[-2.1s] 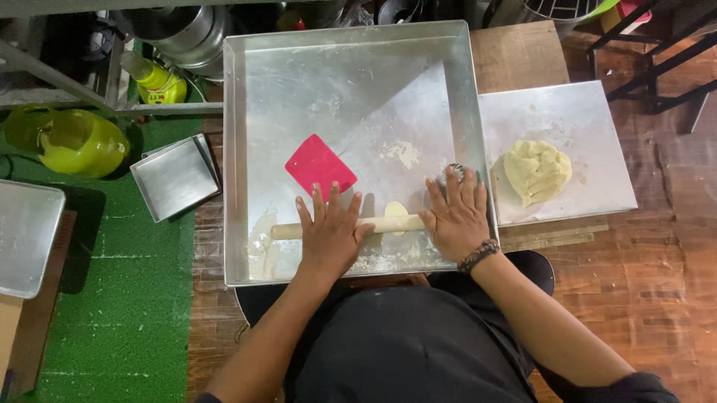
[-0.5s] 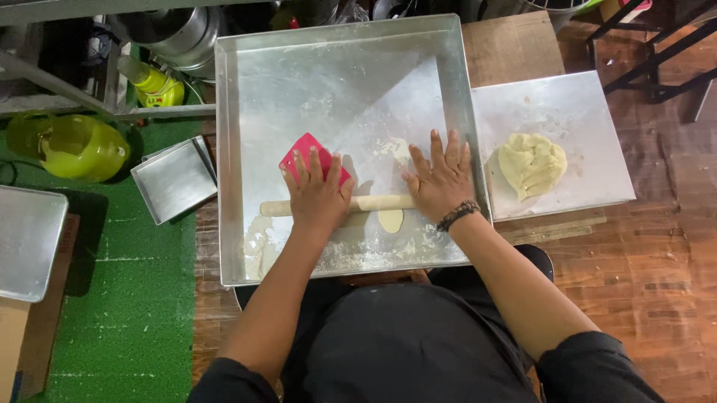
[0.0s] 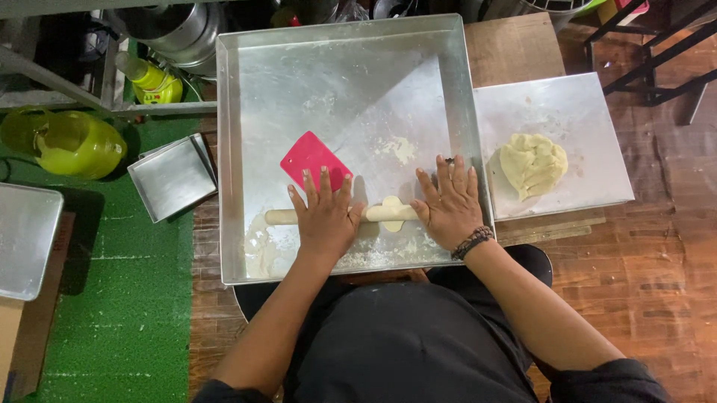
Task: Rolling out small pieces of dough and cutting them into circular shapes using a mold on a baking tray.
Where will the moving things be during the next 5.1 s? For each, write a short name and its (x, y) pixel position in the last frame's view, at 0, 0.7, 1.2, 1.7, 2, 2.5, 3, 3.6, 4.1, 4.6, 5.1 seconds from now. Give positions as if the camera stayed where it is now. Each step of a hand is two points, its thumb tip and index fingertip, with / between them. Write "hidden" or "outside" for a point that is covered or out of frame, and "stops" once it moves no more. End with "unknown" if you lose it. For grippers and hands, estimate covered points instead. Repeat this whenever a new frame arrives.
wooden rolling pin: (372, 214) (373, 232) (369, 221) (367, 197) (368, 199) (371, 223) (374, 243) stops
round fluted metal cutter: (450, 167) (450, 167) (450, 167) (450, 167) (450, 167) (450, 167) (451, 170) (408, 207) (395, 213) stops
left hand: (363, 205)/(347, 177) (365, 242)/(351, 211) (357, 221)/(341, 190) (346, 166)/(327, 147) (346, 173)/(329, 153) (358, 224)/(341, 197) (363, 258)/(352, 233) (361, 260)/(357, 246) (360, 258)/(358, 245) (357, 257)/(355, 243) (349, 261)/(355, 244)
right hand: (412, 202)/(419, 171) (413, 246)/(421, 206) (398, 204)/(413, 172) (397, 156)/(415, 134) (405, 166)/(417, 141) (413, 212)/(425, 181) (441, 196)/(441, 171) (406, 214)/(406, 191) (392, 228)/(391, 195) (408, 223)/(410, 193) (433, 249)/(421, 235)

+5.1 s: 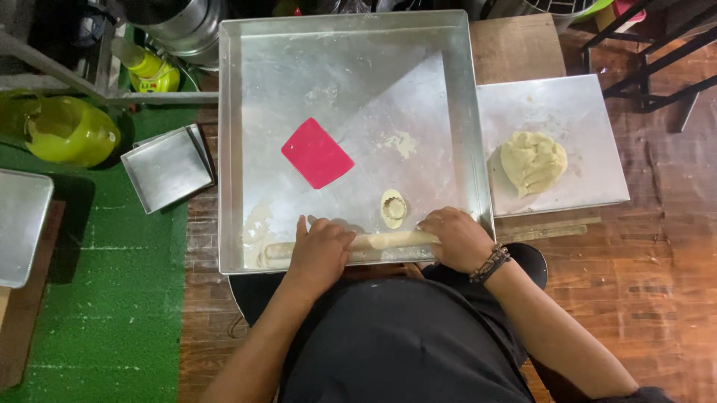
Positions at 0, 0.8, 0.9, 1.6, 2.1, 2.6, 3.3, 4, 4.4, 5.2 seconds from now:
wooden rolling pin: (373, 242) (378, 216) (378, 215) (378, 200) (377, 205) (378, 212) (378, 205) (378, 203) (377, 205) (375, 234)
left hand: (348, 254)/(354, 237) (354, 226)/(358, 209) (359, 225)/(360, 205) (369, 199)/(360, 169) (371, 208)/(361, 177) (373, 226)/(365, 190) (371, 210)/(363, 178) (373, 205)/(362, 175) (371, 207)/(361, 178) (354, 237)/(362, 224)
right hand: (432, 244)/(421, 230) (417, 224)/(418, 200) (410, 218)/(417, 191) (410, 180)/(415, 158) (413, 189)/(418, 167) (413, 206)/(420, 179) (411, 190)/(420, 169) (411, 184)/(420, 163) (412, 187)/(420, 169) (415, 241)/(419, 222)

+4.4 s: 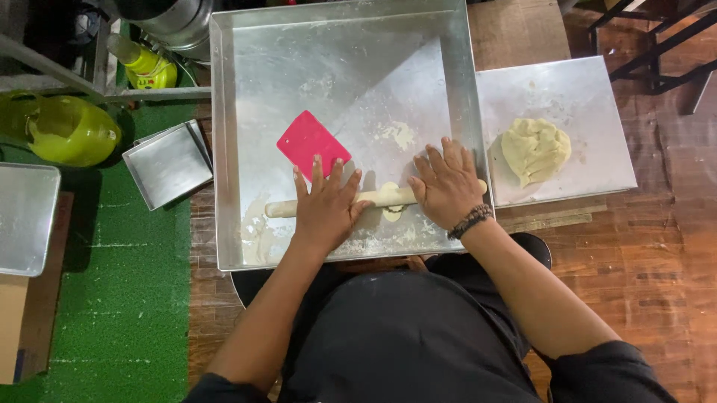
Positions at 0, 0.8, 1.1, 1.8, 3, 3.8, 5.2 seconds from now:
wooden rolling pin: (375, 199) (374, 228) (378, 239) (376, 246) stops
thin strip of dough trimmings: hidden hidden hidden (387, 183) (391, 187) (395, 192) (392, 223)
left hand: (369, 201)/(358, 172) (353, 232)/(361, 218) (357, 245)/(362, 232) (375, 250)/(365, 242) (407, 237)/(398, 208) (407, 240)/(399, 206) (389, 196)/(380, 200)
right hand: (410, 180)/(419, 161) (415, 234)/(418, 215) (418, 219)/(418, 210) (393, 182)/(392, 180) (394, 184)/(398, 183) (396, 191)/(397, 183) (405, 239)/(398, 226)

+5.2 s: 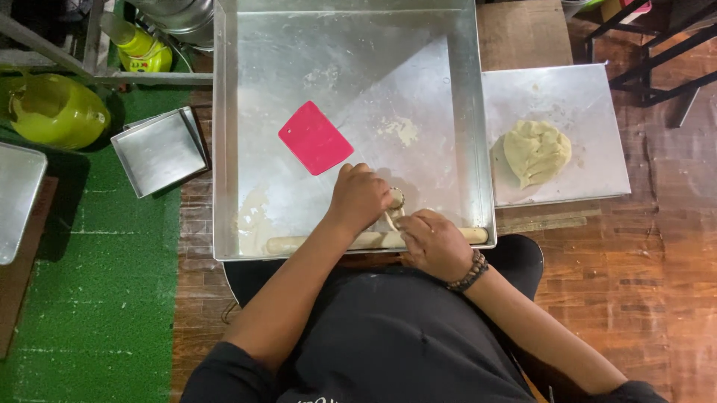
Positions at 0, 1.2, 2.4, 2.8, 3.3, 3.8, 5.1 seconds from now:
red plastic dough scraper: (316, 138) (316, 138) (316, 138) (316, 138) (318, 139) (361, 157) (361, 191)
round fluted metal cutter: (393, 198) (346, 183) stops
thin strip of dough trimmings: (392, 219) (443, 201) hidden hidden hidden hidden hidden
left hand: (389, 193)/(380, 197) (339, 177)/(337, 183) (347, 247)/(344, 243) (346, 217)/(336, 215) (334, 146)/(286, 112) (365, 151)/(355, 118) (356, 186)/(344, 192)
right hand: (405, 236)/(398, 223) (441, 208)/(443, 192) (479, 171)/(480, 170) (534, 138)/(535, 134) (491, 171)/(486, 166) (451, 197)/(448, 188) (428, 202)/(425, 207)

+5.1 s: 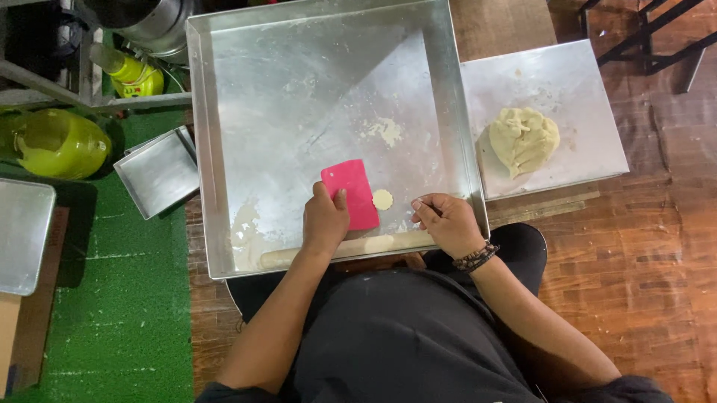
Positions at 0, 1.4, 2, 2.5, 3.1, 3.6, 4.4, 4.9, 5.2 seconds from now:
red plastic dough scraper: (350, 196) (350, 196) (363, 187) (376, 185) (368, 191) (359, 193) (366, 200) stops
small flat piece of dough: (382, 199) (382, 199) (385, 197) (400, 198) (389, 206) (387, 198) (375, 97) outside (288, 48)
left hand: (342, 192)/(332, 198) (342, 191)/(331, 195) (352, 182)/(341, 185) (365, 182)/(357, 188) (360, 187)/(353, 194) (350, 187)/(344, 194) (345, 220)/(331, 231) (333, 233)/(325, 239) (337, 236)/(328, 241)
right hand: (415, 201)/(413, 206) (414, 201)/(412, 206) (414, 201)/(411, 206) (418, 191)/(414, 185) (402, 202)/(404, 191) (400, 196)/(403, 189) (409, 122)/(419, 126) (431, 30)/(419, 21) (388, 69)/(393, 80)

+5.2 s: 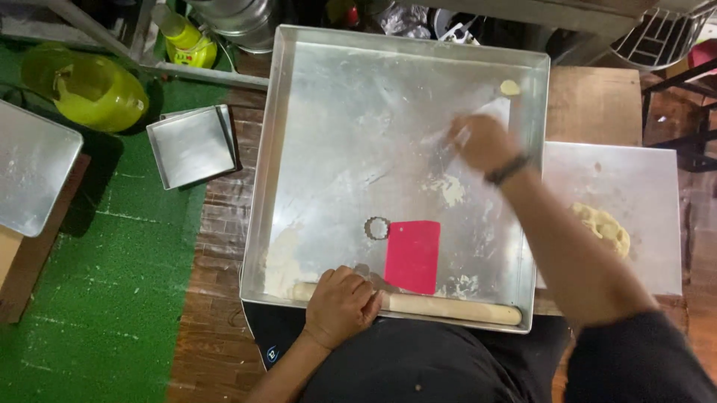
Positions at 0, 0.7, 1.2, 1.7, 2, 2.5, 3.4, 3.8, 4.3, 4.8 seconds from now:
red plastic dough scraper: (412, 256) (435, 223) (487, 234) stops
left hand: (378, 291)/(368, 295) (347, 311)/(332, 308) (391, 318)/(380, 303) (414, 314)/(393, 288) (407, 316)/(390, 286) (411, 325)/(396, 296) (402, 325)/(393, 294) (403, 322)/(395, 293) (408, 317)/(396, 289) (405, 309)/(395, 282)
right hand: (465, 128)/(465, 138) (424, 240)/(429, 222) (376, 258)/(374, 256) (285, 260)/(292, 261) (334, 258)/(342, 254) (433, 258)/(431, 251) (430, 261)/(424, 242) (424, 253)/(428, 230) (309, 264)/(314, 255) (288, 268)/(293, 254)

